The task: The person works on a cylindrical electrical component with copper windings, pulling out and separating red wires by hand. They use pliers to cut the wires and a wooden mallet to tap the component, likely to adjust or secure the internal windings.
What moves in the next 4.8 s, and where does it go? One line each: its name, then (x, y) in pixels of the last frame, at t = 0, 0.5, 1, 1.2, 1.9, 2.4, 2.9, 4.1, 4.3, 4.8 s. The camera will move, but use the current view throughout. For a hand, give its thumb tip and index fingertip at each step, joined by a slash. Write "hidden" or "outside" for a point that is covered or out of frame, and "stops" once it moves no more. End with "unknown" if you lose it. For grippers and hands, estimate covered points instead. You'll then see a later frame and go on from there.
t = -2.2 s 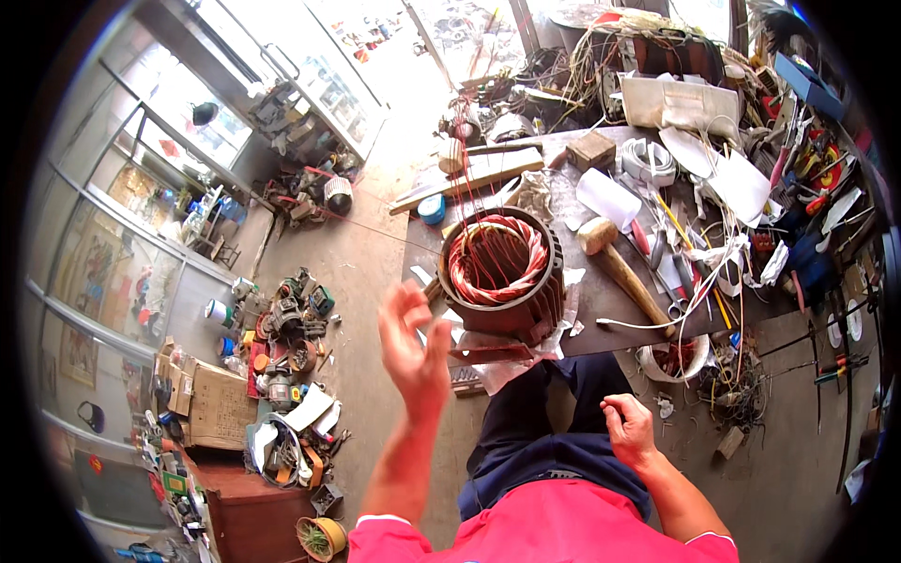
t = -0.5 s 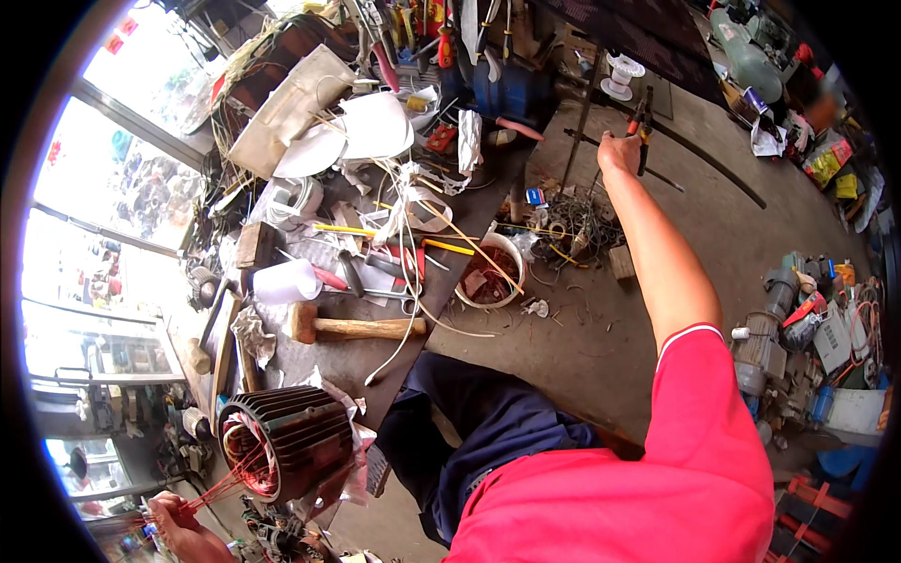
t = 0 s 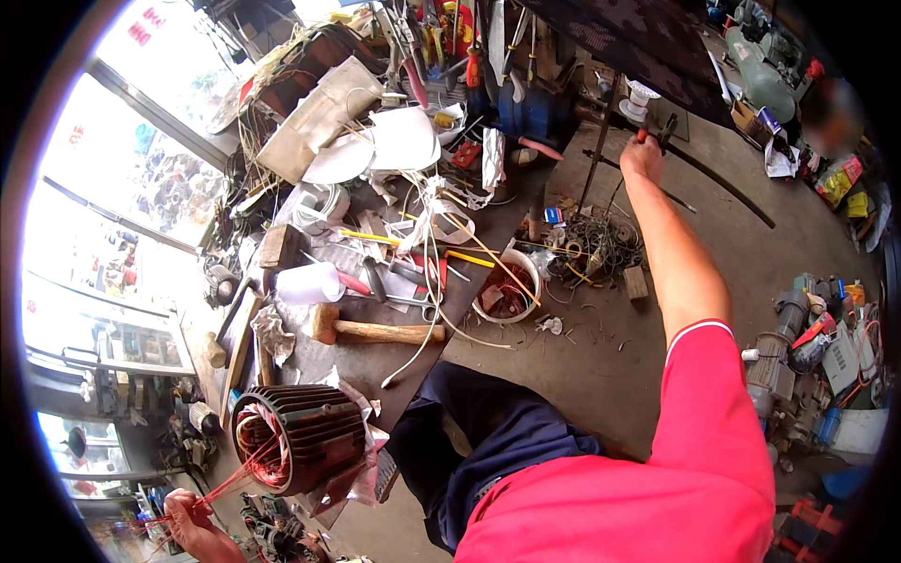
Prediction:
orange-handled cutting pliers: (643, 132) (588, 224) (378, 528) (353, 562) outside outside outside (360, 560) (415, 509) (470, 464)
bunch of red wire ends: (166, 515) (153, 499) (136, 491) (151, 517) outside outside outside outside (390, 552) (572, 430)
left hand: (165, 497)/(180, 500) (173, 480)/(189, 494) (159, 497)/(165, 500) (170, 517)/(174, 517) outside outside outside outside outside (560, 384)/(563, 369)
right hand: (632, 134)/(639, 139) (595, 223)/(599, 214) (451, 490)/(424, 481) outside/(399, 552) outside outside outside outside (451, 520)/(427, 512) (519, 438)/(510, 423)

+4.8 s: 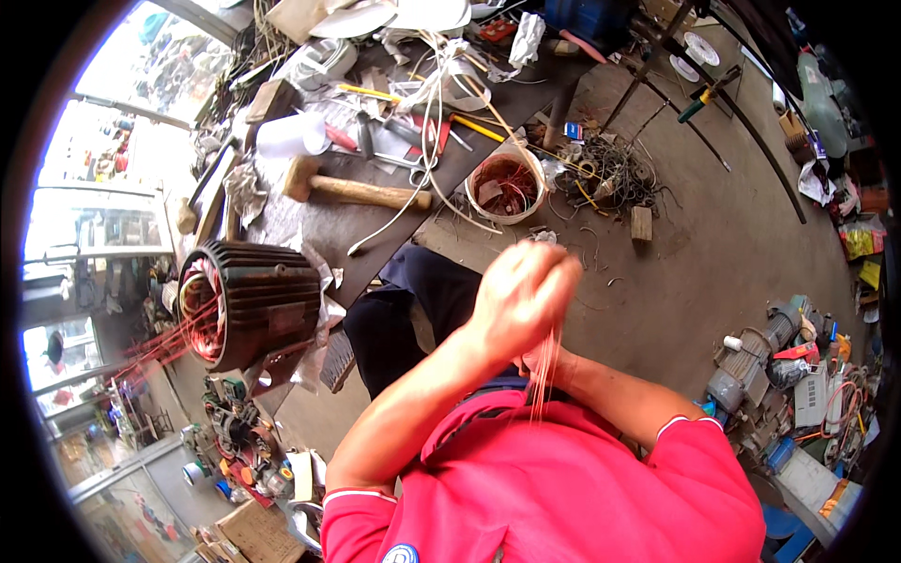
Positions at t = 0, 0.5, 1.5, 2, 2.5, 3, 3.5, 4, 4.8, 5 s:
orange-handled cutting pliers: (440, 355) (523, 303) (413, 346) (402, 375) (397, 369) (410, 374) (428, 382) (409, 396) (407, 350) (406, 348)
bunch of red wire ends: (546, 352) (510, 191) stops
left hand: (559, 282)/(567, 262) (474, 278)/(471, 263) (420, 358)/(419, 342) (387, 383)/(406, 367) (374, 380)/(413, 361) (380, 378)/(430, 358) (391, 383)/(443, 352) (371, 405)/(425, 351) (354, 358)/(388, 326) (358, 356)/(393, 328)
right hand: (492, 341)/(486, 322) (523, 339)/(497, 309) (438, 357)/(420, 327) (422, 395)/(414, 380) (417, 399)/(410, 380) (431, 414)/(423, 381) (449, 410)/(438, 380) (429, 406)/(412, 383) (426, 350)/(409, 344) (421, 354)/(399, 344)

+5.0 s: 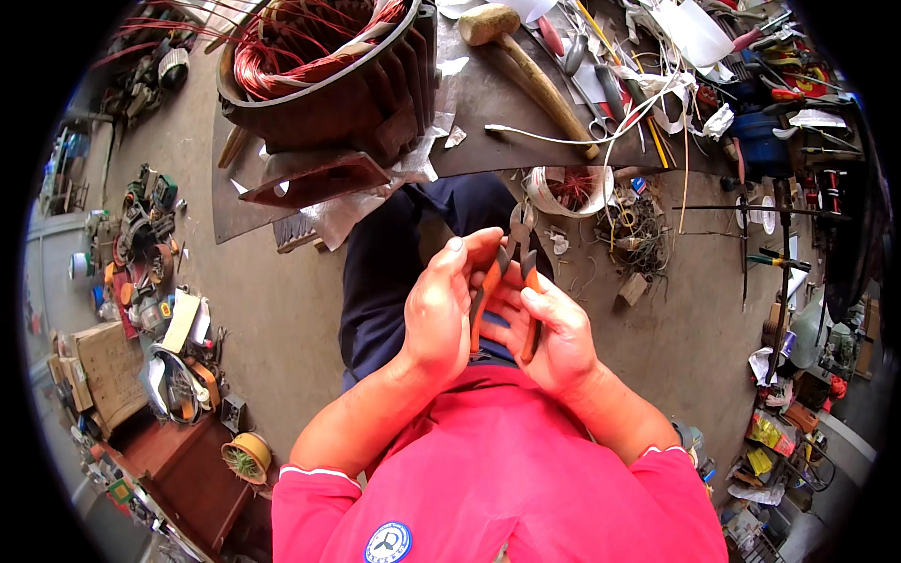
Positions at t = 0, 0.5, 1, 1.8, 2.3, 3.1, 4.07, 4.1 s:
orange-handled cutting pliers: (514, 270) (499, 262) (524, 215) (584, 149) (599, 149) (654, 82) stops
wooden mallet: (522, 66) (522, 66) (522, 66) (522, 66) (522, 66) (502, 46) (580, 37) (580, 37)
white cable sleeve: (573, 141) (573, 141) (573, 141) (573, 141) (573, 141) (581, 143) (645, 128) (645, 128)
left hand: (454, 241)/(505, 238) (415, 242)/(458, 232) (411, 256)/(427, 242) (427, 275)/(440, 271) (431, 276)/(445, 275) (437, 284)/(451, 282) (450, 266)/(465, 268) (450, 267)/(465, 268)
right hand: (530, 287)/(498, 259) (539, 272)/(487, 238) (525, 246)/(510, 216) (577, 183)/(567, 156) (594, 189)/(589, 169) (525, 92)/(513, 68) (551, 107)/(559, 89) (552, 100)/(563, 81)

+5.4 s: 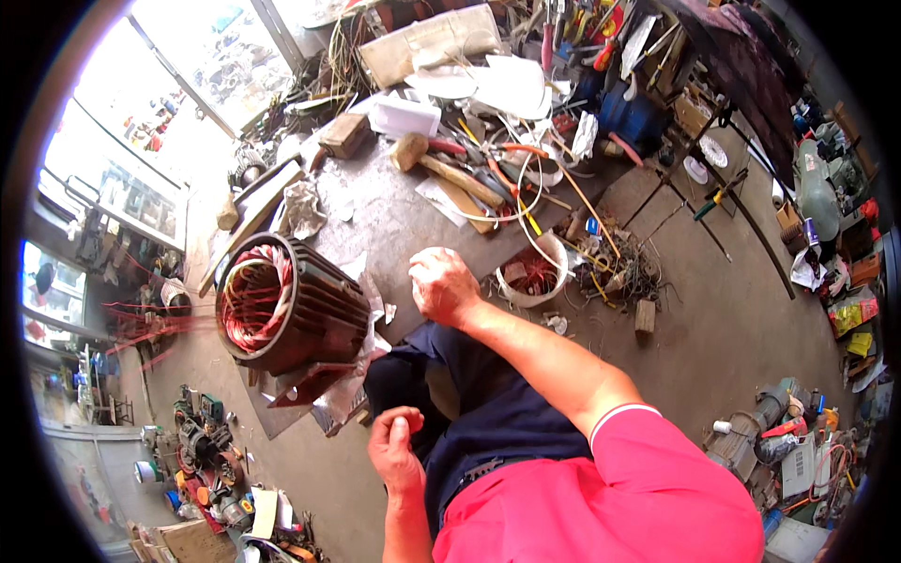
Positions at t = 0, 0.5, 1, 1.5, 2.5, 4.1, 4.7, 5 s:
left hand: (402, 418)/(408, 412) (589, 559)/(601, 562) outside (292, 369)/(267, 350) (309, 355)/(282, 341) unknown
right hand: (416, 283)/(414, 274) (417, 280)/(417, 273) (423, 280)/(422, 273) (424, 280)/(422, 275) (430, 277)/(424, 271) (431, 270)/(426, 265) (426, 280)/(423, 275) (444, 279)/(439, 265)

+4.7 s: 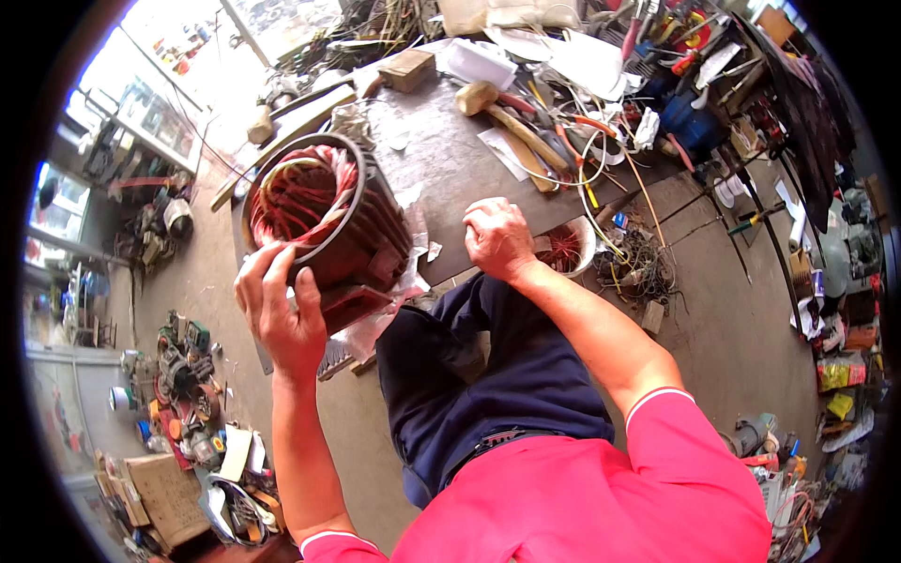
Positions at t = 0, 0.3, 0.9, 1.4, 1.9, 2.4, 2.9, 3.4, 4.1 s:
motor stator with copper windings: (324, 222) (327, 226) (327, 223) (325, 244) (324, 225) (332, 211) stops
flat wooden stick: (529, 160) (529, 160) (529, 160) (516, 157) (504, 154) (500, 134) (409, 100) (267, 137) (300, 125)
left hand: (303, 270)/(290, 248) (299, 281)/(283, 251) (297, 279)/(281, 250) (298, 310)/(274, 280) (320, 295)/(293, 266) (326, 282)/(303, 249) (322, 287)/(301, 257) (321, 292)/(308, 272) (317, 292)/(304, 268)
right hand: (472, 229)/(469, 223) (493, 232)/(491, 216) (522, 175)/(528, 157) (516, 197)/(517, 176) (508, 196)/(524, 174) (539, 140)/(546, 139) outside (257, 18)/(263, 46) outside/(306, 26)

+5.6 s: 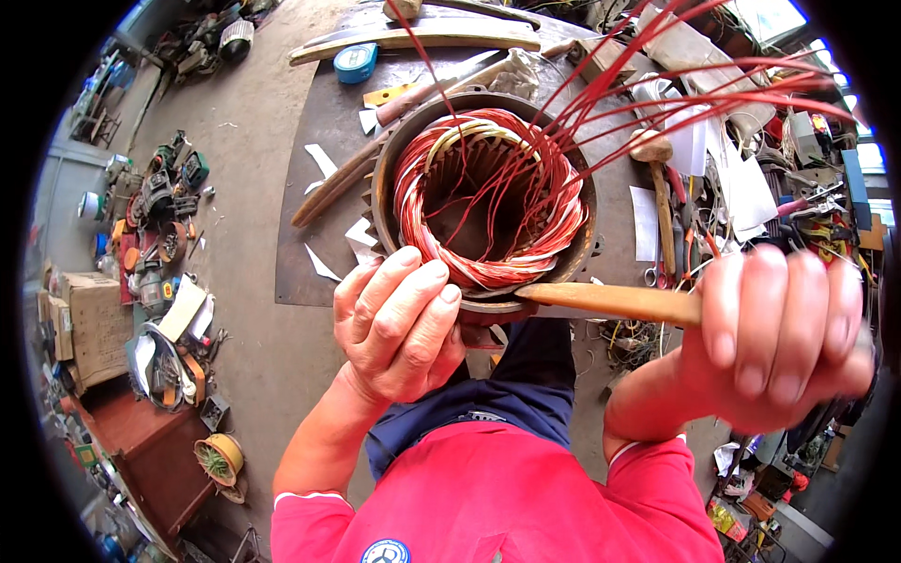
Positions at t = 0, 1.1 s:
flat wooden stick: (676, 307) (652, 313)
left hand: (444, 313)/(452, 292) (423, 313)/(414, 293)
right hand: (859, 390)/(830, 356) (830, 351)/(804, 372)

